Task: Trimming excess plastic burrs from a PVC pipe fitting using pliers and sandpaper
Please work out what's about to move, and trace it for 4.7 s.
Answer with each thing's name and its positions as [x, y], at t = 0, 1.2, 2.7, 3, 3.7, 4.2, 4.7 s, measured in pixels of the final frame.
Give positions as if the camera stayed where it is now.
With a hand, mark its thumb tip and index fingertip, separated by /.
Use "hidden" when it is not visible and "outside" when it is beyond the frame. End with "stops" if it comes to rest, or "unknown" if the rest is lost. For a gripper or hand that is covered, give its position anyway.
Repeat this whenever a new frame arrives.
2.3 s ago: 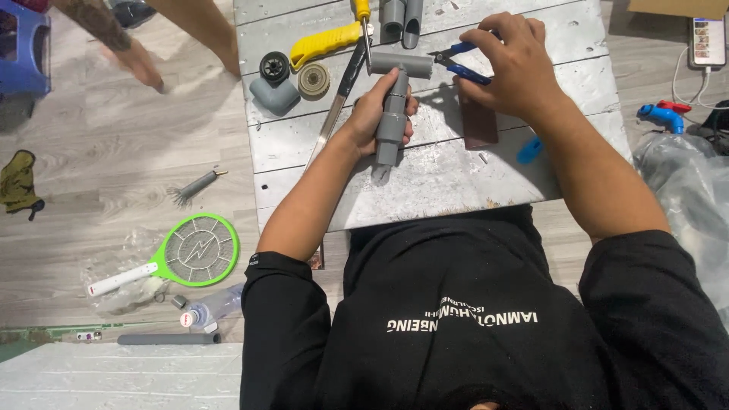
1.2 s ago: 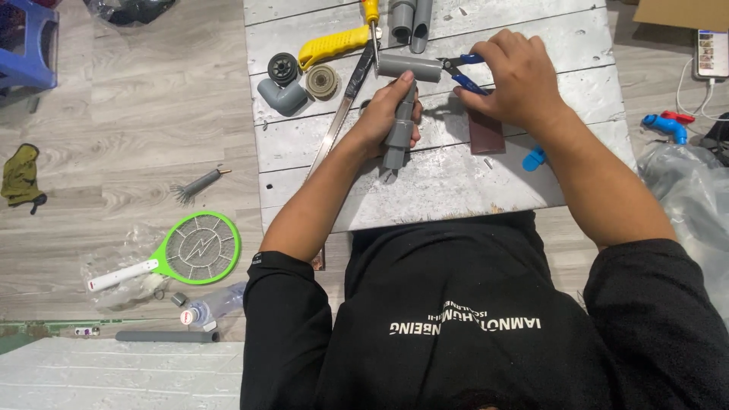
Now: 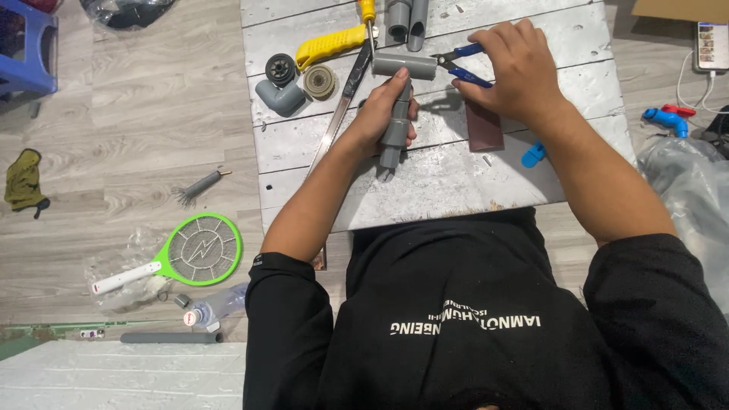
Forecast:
blue-handled cutting pliers: [459, 63] [462, 62] [463, 67] [462, 74] [476, 61] [463, 78] [468, 79]
left hand: [408, 69]/[413, 99] [405, 69]/[414, 100] [412, 76]/[414, 105] [412, 81]/[413, 109] [409, 77]/[410, 106] [416, 82]/[418, 78] [419, 84]/[416, 108]
right hand: [459, 81]/[475, 39] [457, 77]/[470, 32] [471, 71]/[474, 42] [466, 75]/[480, 65] [472, 74]/[470, 47] [455, 94]/[454, 68] [463, 85]/[465, 73]

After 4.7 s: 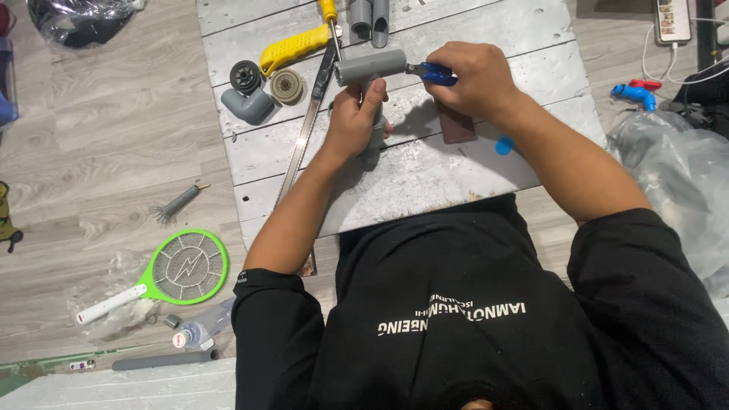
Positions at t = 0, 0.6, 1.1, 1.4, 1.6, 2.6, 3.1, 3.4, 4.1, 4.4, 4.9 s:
left hand: [382, 82]/[383, 106] [392, 90]/[389, 76] [392, 89]/[393, 85] [394, 89]/[394, 89] [396, 89]/[393, 98] [389, 86]/[384, 82] [390, 88]/[389, 90] [390, 88]/[388, 86] [390, 87]/[386, 80] [391, 86]/[387, 78] [388, 84]/[384, 73]
right hand: [429, 80]/[429, 67] [432, 96]/[416, 71] [425, 89]/[421, 70] [426, 85]/[426, 73] [428, 83]/[430, 74] [434, 83]/[423, 54] [434, 91]/[418, 66] [425, 97]/[418, 71] [426, 86]/[428, 69] [435, 89]/[426, 59] [443, 94]/[423, 50]

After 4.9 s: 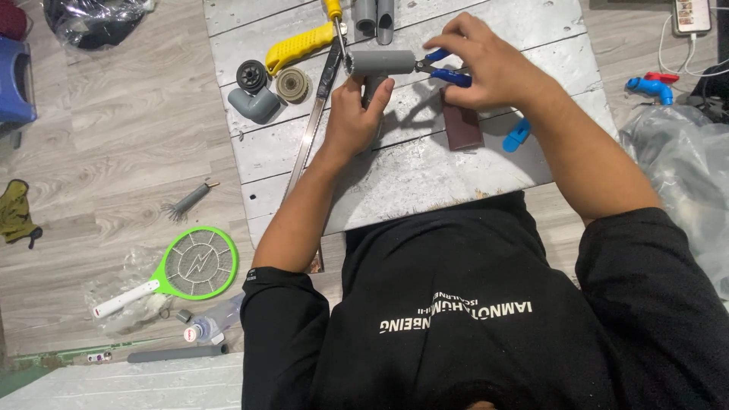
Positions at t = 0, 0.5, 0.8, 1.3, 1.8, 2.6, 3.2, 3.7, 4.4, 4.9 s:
gray T-shaped PVC pipe fitting: [375, 84] [366, 81] [366, 82] [351, 76] [351, 77] [355, 72] [362, 77] [361, 74] [368, 72] [367, 71]
blue-handled cutting pliers: [441, 67] [434, 58] [436, 64] [424, 59] [426, 62] [434, 37] [445, 47] stops
left hand: [390, 82]/[387, 70] [382, 76]/[378, 78] [382, 75]/[374, 93] [367, 68]/[369, 97] [365, 67]/[366, 98] [369, 68]/[362, 60] [372, 71]/[365, 71] [373, 64]/[370, 60] [380, 64]/[378, 63] [381, 61]/[377, 63]
right hand: [447, 90]/[426, 46] [431, 84]/[429, 42] [429, 86]/[424, 54] [438, 93]/[424, 44] [439, 89]/[431, 64] [444, 70]/[445, 18] [626, 3]/outside [588, 104]/[582, 101] [581, 113]/[563, 109] [609, 68]/[599, 65]

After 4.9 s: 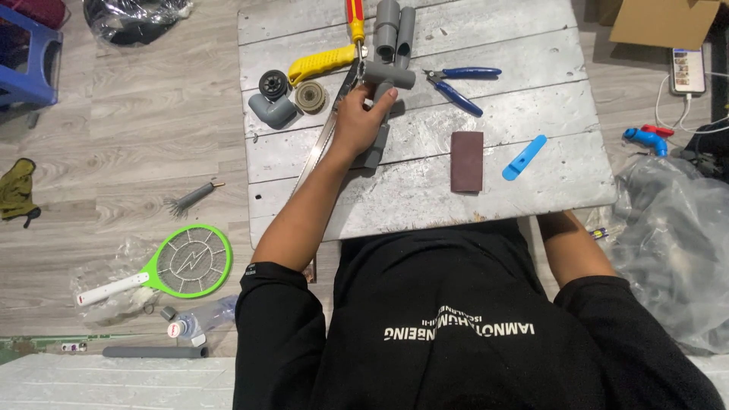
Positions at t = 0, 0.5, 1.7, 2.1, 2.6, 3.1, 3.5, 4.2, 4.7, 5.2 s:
gray T-shaped PVC pipe fitting: [380, 98] [381, 99] [376, 97] [379, 100] [382, 104] [388, 112] [389, 111] [387, 110] [379, 98] [381, 98]
blue-handled cutting pliers: [456, 83] [456, 83] [442, 78] [440, 79] [436, 84] [439, 90] [441, 89] [441, 91] [445, 69] [447, 73]
left hand: [394, 91]/[390, 92] [393, 91]/[391, 92] [378, 85]/[376, 88] [380, 85]/[378, 88] [382, 86]/[390, 91] [390, 89]/[407, 107] [393, 91]/[405, 113] [388, 87]/[403, 107] [381, 91]/[391, 102] [397, 102]/[391, 93]
right hand: [606, 120]/[597, 117] [663, 95]/[662, 70] [437, 89]/[443, 62] [433, 89]/[447, 59] [427, 101]/[444, 64] [427, 106]/[442, 62] [432, 102]/[447, 78] [432, 106]/[441, 91] [442, 87]/[438, 53] [447, 81]/[439, 55]

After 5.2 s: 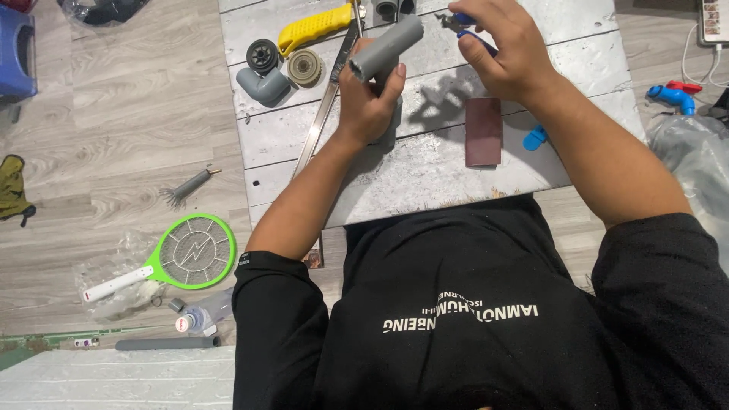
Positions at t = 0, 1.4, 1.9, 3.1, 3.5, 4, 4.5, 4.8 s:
gray T-shaped PVC pipe fitting: [385, 64] [393, 77] [390, 72] [399, 67] [391, 61] [395, 63] [393, 62] [389, 58]
blue-handled cutting pliers: [464, 27] [467, 54] [467, 50] [474, 41] [458, 47] [456, 53] stops
left hand: [405, 67]/[397, 58] [411, 84]/[402, 63] [401, 75]/[399, 59] [415, 83]/[416, 76] [404, 70]/[411, 80] [409, 73]/[413, 84] [412, 72]/[407, 59] [409, 69]/[400, 49]
right hand: [463, 38]/[452, 7] [466, 63]/[452, 32] [468, 60]/[454, 29] [476, 54]/[459, 24] [466, 61]/[442, 40] [465, 62]/[435, 54] [469, 67]/[432, 58] [472, 77]/[426, 60]

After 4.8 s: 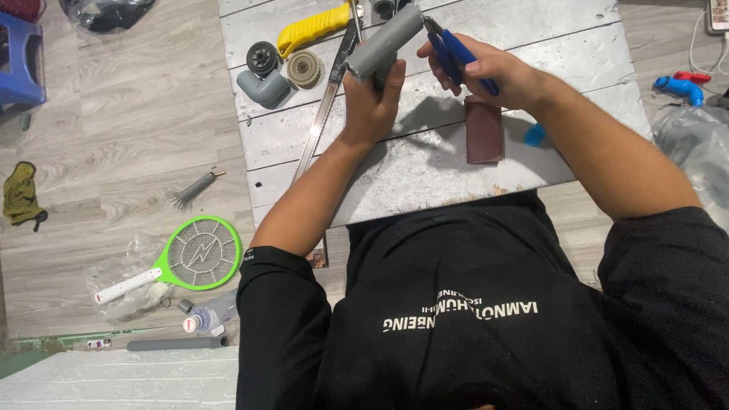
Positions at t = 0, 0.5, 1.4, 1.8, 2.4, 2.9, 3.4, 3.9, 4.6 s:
gray T-shaped PVC pipe fitting: [384, 56] [383, 52] [386, 60] [387, 64] [393, 71] stops
left hand: [403, 66]/[394, 46] [404, 63]/[396, 52] [385, 57]/[399, 60] [373, 50]/[403, 67] [383, 48]/[420, 83] [382, 49]/[413, 69] [383, 49]/[415, 71] [378, 48]/[413, 68] [381, 49]/[410, 67]
right hand: [466, 72]/[421, 57] [469, 63]/[423, 57] [443, 82]/[433, 39] [431, 93]/[437, 37] [436, 87]/[444, 33] [438, 83]/[430, 42] [440, 84]/[428, 44] [436, 81]/[431, 36] [438, 85]/[439, 35]

